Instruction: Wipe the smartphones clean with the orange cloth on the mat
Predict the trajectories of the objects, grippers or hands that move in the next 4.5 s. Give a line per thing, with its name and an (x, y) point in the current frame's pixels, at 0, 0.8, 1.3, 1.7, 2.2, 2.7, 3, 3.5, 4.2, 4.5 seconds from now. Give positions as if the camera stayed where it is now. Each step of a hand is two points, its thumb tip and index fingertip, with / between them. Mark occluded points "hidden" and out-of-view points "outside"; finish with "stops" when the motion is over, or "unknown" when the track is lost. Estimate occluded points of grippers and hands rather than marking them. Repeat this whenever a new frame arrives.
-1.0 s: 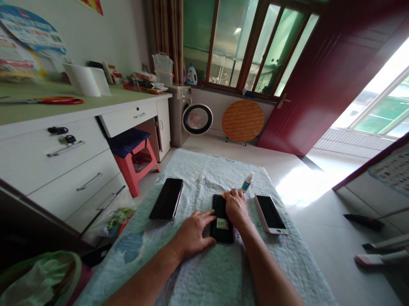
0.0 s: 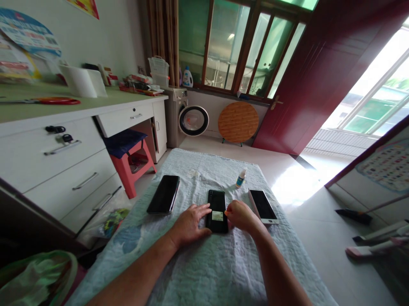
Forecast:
orange cloth: (226, 212) (225, 198) (226, 214) (226, 224) (221, 231) (224, 232) (217, 232) (207, 231) (223, 231) (223, 231)
right hand: (229, 213)/(228, 221) (227, 199)/(225, 205) (228, 213)/(229, 223) (229, 223)/(230, 230) (223, 233)/(222, 234) (226, 229)/(225, 230) (219, 229)/(218, 231) (206, 229)/(203, 226) (225, 229)/(223, 231) (225, 231)/(223, 232)

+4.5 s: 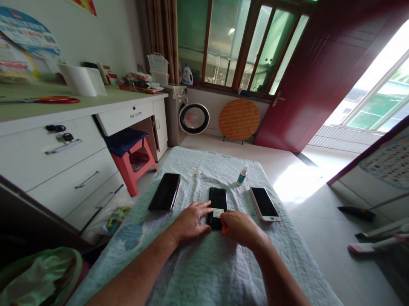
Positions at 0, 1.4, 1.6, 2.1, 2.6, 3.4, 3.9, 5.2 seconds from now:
orange cloth: (224, 229) (225, 227) (226, 223) (226, 208) (223, 230) (215, 225) (210, 222) hidden
left hand: (208, 229)/(215, 210) (208, 229)/(215, 210) (208, 229)/(215, 210) (210, 230)/(215, 211) (208, 229)/(215, 210) (203, 227)/(215, 205) (206, 224)/(214, 208) (212, 227)/(218, 224)
right hand: (226, 228)/(225, 229) (227, 224)/(226, 228) (227, 220)/(225, 222) (228, 208)/(226, 211) (225, 228)/(223, 230) (208, 225)/(201, 218) (212, 221)/(211, 225) (208, 215)/(208, 218)

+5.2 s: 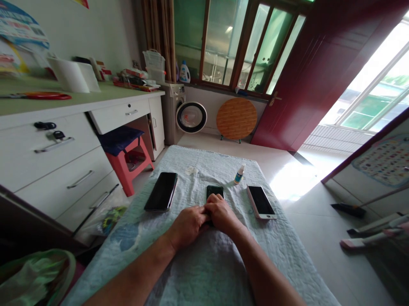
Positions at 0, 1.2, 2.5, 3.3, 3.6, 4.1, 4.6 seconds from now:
orange cloth: hidden (207, 207) (207, 203) (207, 200) (207, 197) (207, 192) (207, 188)
right hand: (205, 214)/(205, 217) (206, 204)/(206, 209) (206, 201)/(205, 204) (206, 201)/(205, 201) (206, 208)/(205, 210) (207, 200)/(205, 200) (208, 192)/(206, 193)

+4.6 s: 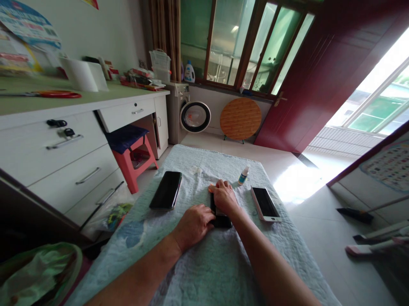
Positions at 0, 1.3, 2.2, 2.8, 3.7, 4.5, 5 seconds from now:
orange cloth: (212, 188) (217, 186) (221, 207) (225, 188) (233, 227) (236, 209) hidden
left hand: (213, 226)/(215, 224) (213, 226)/(215, 224) (212, 225)/(217, 223) (213, 227)/(216, 223) (213, 227)/(217, 221) (209, 214)/(215, 209) (210, 209)/(214, 203)
right hand: (212, 192)/(210, 193) (218, 189)/(216, 193) (222, 208)/(219, 212) (228, 190)/(224, 192) (235, 229)/(235, 238) (238, 204)/(235, 206) (229, 210)/(225, 207)

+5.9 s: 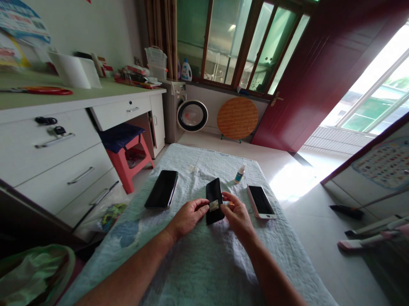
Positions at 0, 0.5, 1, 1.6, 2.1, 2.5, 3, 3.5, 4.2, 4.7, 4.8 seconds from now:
black smartphone with white sticker: (214, 201) (206, 196) (213, 200) (217, 193) (217, 194) (215, 192) (222, 194) (250, 187) (261, 197) stops
left hand: (211, 207)/(213, 203) (212, 210)/(213, 200) (207, 206)/(211, 194) (215, 212)/(215, 192) (214, 209)/(212, 191) (212, 207)/(211, 190) (221, 216)/(222, 193) (216, 222)/(220, 206) (215, 229)/(217, 208) (220, 229)/(219, 204) (222, 214)/(219, 193)
right hand: (221, 205)/(221, 194) (209, 216)/(204, 204) (220, 208)/(223, 198) (216, 205)/(223, 190) (227, 199)/(227, 192) (227, 200)/(224, 203) (217, 207)/(229, 188) (243, 197)/(254, 180) (258, 201)/(266, 191) stops

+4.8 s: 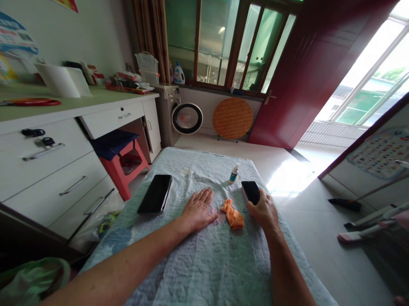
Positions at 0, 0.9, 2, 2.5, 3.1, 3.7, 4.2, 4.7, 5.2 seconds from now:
orange cloth: (233, 214) (233, 214) (233, 214) (233, 214) (233, 214) (233, 214) (233, 214) (233, 214) (227, 205)
glossy black smartphone: (155, 193) (155, 193) (155, 193) (155, 193) (156, 192) (157, 193) (168, 186) (198, 193) (198, 200)
left hand: (216, 215)/(213, 194) (204, 278)/(213, 236) (204, 222)/(205, 204) (184, 236)/(190, 227) (167, 201)/(158, 187) (163, 199)/(152, 185) (170, 198)/(160, 179) (198, 205)/(194, 186) (202, 215)/(194, 194)
right hand: (250, 200)/(259, 189) (212, 211)/(209, 196) (220, 233)/(208, 236) (219, 222)/(211, 225) (219, 221)/(207, 216) (211, 235)/(192, 225) (209, 238)/(189, 222) (210, 233)/(200, 233) (227, 209)/(221, 206)

